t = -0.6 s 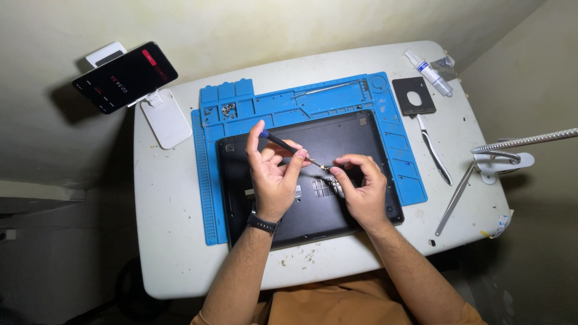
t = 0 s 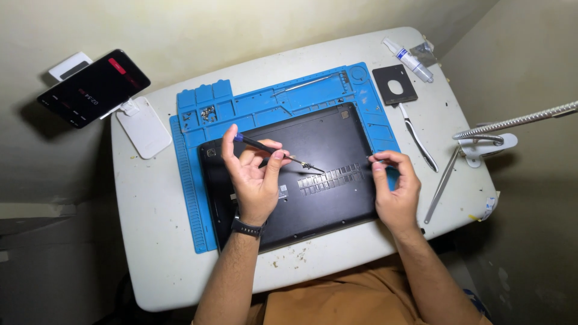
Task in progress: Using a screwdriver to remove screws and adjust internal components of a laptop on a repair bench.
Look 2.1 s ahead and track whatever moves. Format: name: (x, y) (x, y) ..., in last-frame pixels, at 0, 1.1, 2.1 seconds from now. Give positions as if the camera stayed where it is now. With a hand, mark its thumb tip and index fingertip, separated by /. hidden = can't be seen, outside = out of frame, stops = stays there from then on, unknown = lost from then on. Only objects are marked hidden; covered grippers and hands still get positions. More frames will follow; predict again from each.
black screwdriver with blue cap: (266, 148) hidden (308, 166)
left hand: (278, 151)/(231, 126) (394, 168)/(413, 144) (320, 177)/(290, 139)
right hand: (376, 161)/(376, 156) (407, 181)/(395, 173) (417, 182)/(417, 177)

